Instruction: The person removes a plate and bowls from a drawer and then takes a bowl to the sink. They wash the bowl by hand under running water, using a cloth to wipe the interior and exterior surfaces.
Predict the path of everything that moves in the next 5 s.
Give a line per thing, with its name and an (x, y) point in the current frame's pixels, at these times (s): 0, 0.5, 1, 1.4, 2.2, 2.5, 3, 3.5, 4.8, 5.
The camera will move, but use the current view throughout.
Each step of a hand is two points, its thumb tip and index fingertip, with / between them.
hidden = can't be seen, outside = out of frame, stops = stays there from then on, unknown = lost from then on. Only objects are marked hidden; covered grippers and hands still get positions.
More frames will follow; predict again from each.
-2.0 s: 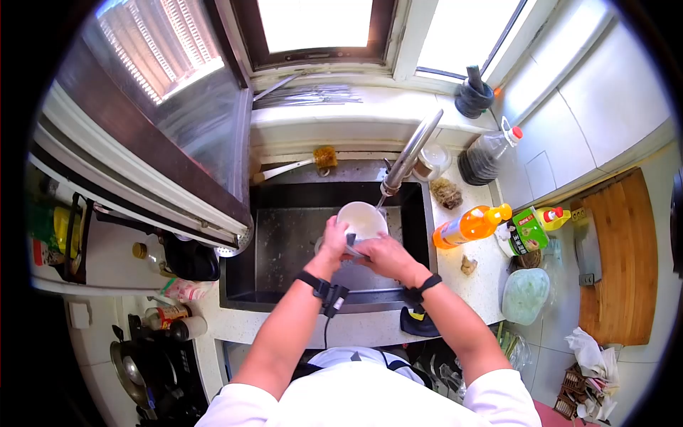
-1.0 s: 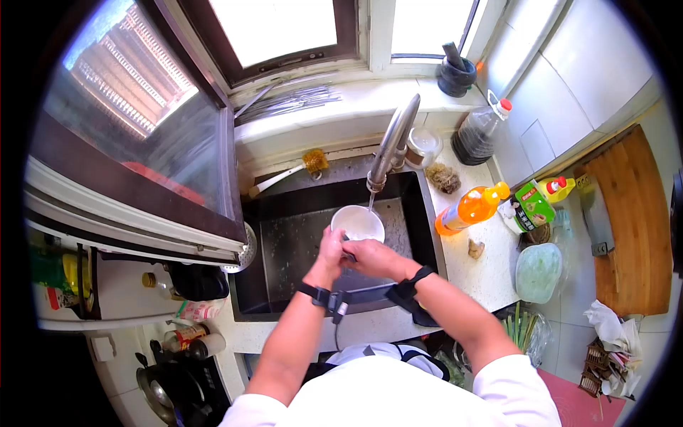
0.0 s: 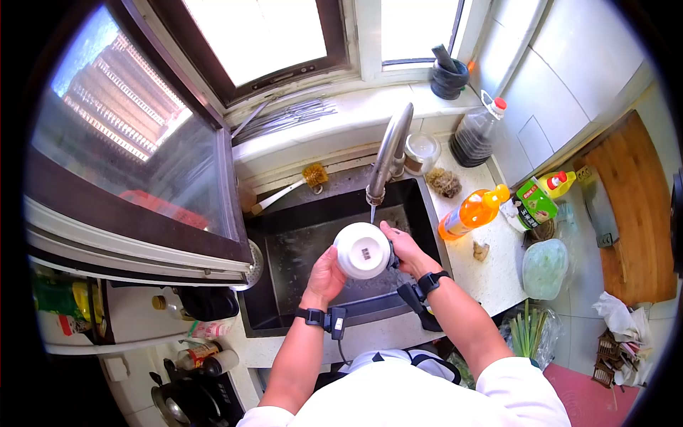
small white bowl with lettering: (362, 251) (359, 237) (358, 229) (367, 228) (359, 247) (358, 243) (355, 246) (362, 241) (352, 253) (360, 240)
dark gray dishcloth: (393, 258) (344, 238) (369, 257) (379, 258) (390, 223) (363, 246) (360, 247) (349, 265) (365, 263) (351, 264)
left hand: (331, 245)/(350, 240) (357, 249)/(362, 243) (359, 246)/(360, 231) (371, 256)/(375, 248) (338, 241)/(352, 241) (337, 238)/(353, 235) (339, 238)/(348, 237) (343, 238)/(345, 233) (343, 250)/(346, 245) (343, 246)/(348, 241)
right hand: (382, 223)/(371, 234) (347, 254)/(347, 245) (387, 229)/(358, 228) (382, 224)/(375, 224) (375, 223)/(382, 215) (357, 271)/(363, 249) (371, 267)/(367, 255) (345, 278)/(344, 260) (370, 274)/(370, 269) (361, 279)/(359, 272)

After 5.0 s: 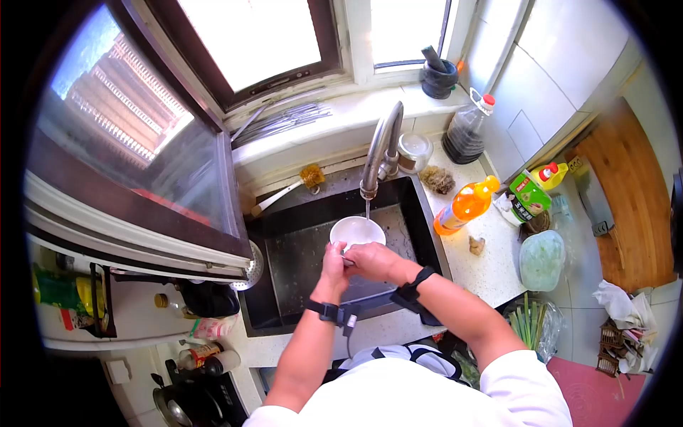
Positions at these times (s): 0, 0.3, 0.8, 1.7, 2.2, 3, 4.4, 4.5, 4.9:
small white bowl with lettering: (356, 236) (358, 245) (363, 245) (364, 251) (354, 234) (360, 229) (335, 257) (336, 257) (334, 264)
dark gray dishcloth: (348, 259) hidden hidden (364, 215) (376, 214) (352, 248) (458, 251) (459, 251) (463, 240)
left hand: (341, 243)/(346, 239) (331, 235)/(354, 235) (336, 244)/(350, 235) (354, 245)/(362, 238) (336, 237)/(344, 225) (337, 229)/(359, 229) (329, 266)/(324, 254) (329, 267)/(324, 255) (326, 277)/(321, 262)
right hand: (359, 274)/(356, 267) (361, 276)/(359, 267) (383, 220)/(372, 233) (367, 215)/(365, 215) (379, 221)/(375, 220) (358, 265)/(354, 253) (456, 263)/(462, 249) (457, 261)/(463, 246) (387, 203)/(381, 188)

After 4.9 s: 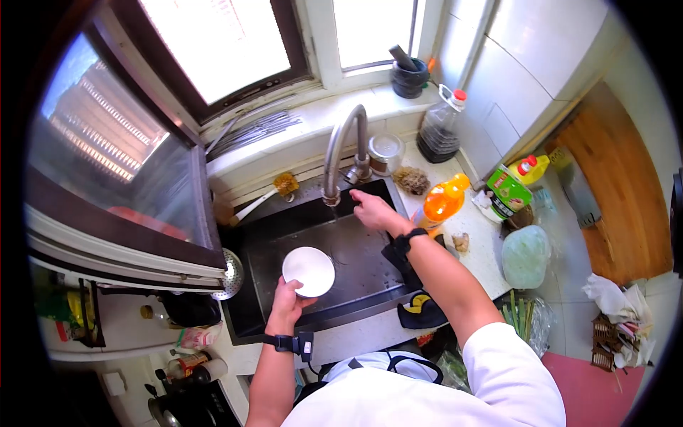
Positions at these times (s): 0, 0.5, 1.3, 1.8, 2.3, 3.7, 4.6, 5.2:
small white bowl with lettering: (308, 271) (290, 288) (314, 304) (300, 395) outside outside outside outside
left hand: (300, 284)/(296, 269) (285, 304)/(269, 284) (302, 330)/(285, 309) outside/(280, 425) outside outside outside outside
right hand: (358, 207)/(352, 193) (343, 191)/(341, 187) (323, 302)/(318, 297) (309, 405)/(307, 398) outside outside outside outside

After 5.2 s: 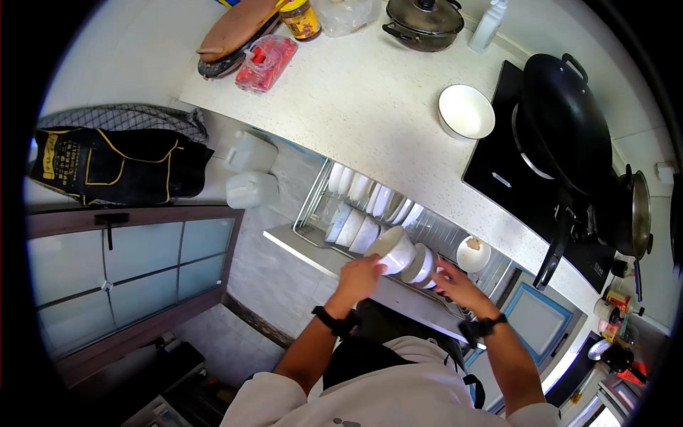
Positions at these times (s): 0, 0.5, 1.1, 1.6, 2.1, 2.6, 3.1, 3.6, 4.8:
small white bowl with lettering: (392, 250) (322, 214) (328, 215) (328, 212) (328, 212) (380, 222) hidden hidden hidden
white bowl with dark rim: (466, 112) (466, 112) (466, 112) (466, 112) (466, 112) (466, 112) (466, 112) (461, 117) (567, 398)
left hand: (380, 265)/(375, 263) (312, 218)/(309, 221) (318, 207)/(318, 218) (320, 208)/(315, 217) (331, 209)/(321, 202) (429, 132)/(420, 128) (448, 118)/(443, 117) (439, 125)/(441, 124) (575, 395)/(569, 393)
right hand: (435, 282)/(438, 267) (506, 371)/(505, 372) (502, 379)/(501, 375) (500, 367)/(497, 367) (496, 363)/(493, 363) (493, 363)/(487, 364) (458, 387)/(452, 386) (457, 404)/(452, 402) outside

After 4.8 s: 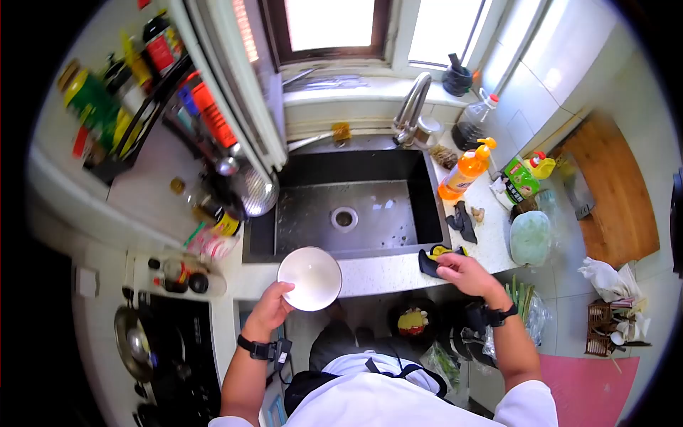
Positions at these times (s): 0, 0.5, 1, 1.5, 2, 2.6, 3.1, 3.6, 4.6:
white bowl with dark rim: (309, 279) (343, 198) (368, 179) (370, 181) (376, 183) (379, 190) (376, 185) (374, 188) (369, 197)
dark gray dishcloth: (462, 222) (462, 222) (462, 222) (462, 222) (462, 222) (462, 222) (455, 220) (386, 190) (380, 191)
faucet handle: (397, 130) (397, 130) (392, 137) (398, 144) stops
left hand: (292, 284)/(305, 276) (330, 207)/(338, 202) (359, 189)/(362, 184) (365, 191)/(362, 184) (372, 193)/(364, 181) (376, 197)/(365, 183) (369, 191)/(363, 182) (368, 192)/(356, 185) (363, 205)/(352, 193)
right hand: (440, 271)/(438, 264) (412, 176)/(416, 163) (386, 135)/(391, 120) (415, 172)/(413, 166) (416, 197)/(420, 190) (393, 189)/(395, 188) (455, 216)/(456, 204) (384, 195)/(383, 190) (384, 205)/(383, 179)

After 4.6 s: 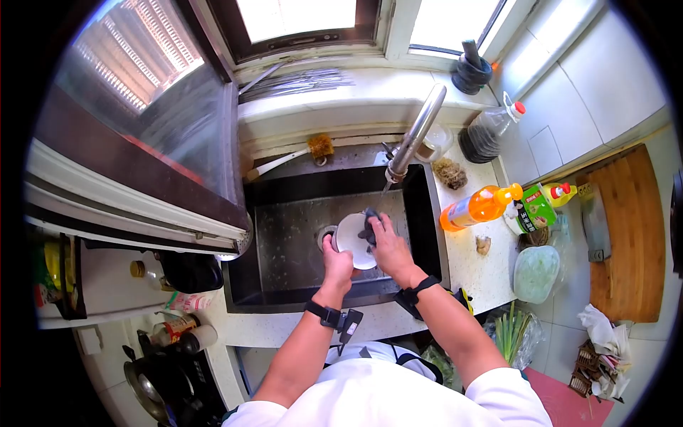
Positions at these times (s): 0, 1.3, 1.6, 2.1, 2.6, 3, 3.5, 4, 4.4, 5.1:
dark gray dishcloth: (370, 225) (399, 234) (383, 268) (368, 240) (365, 233) (365, 228) (371, 230) (373, 227) (370, 230) (364, 235)
right hand: (375, 249)/(374, 219) (401, 219)/(403, 216) (392, 260)/(385, 256) (369, 240)/(371, 233) (367, 230)/(366, 221) (367, 228)/(375, 230) (373, 227)/(373, 223) (374, 224)/(376, 222) (372, 225)/(375, 224) (364, 232)/(375, 225)

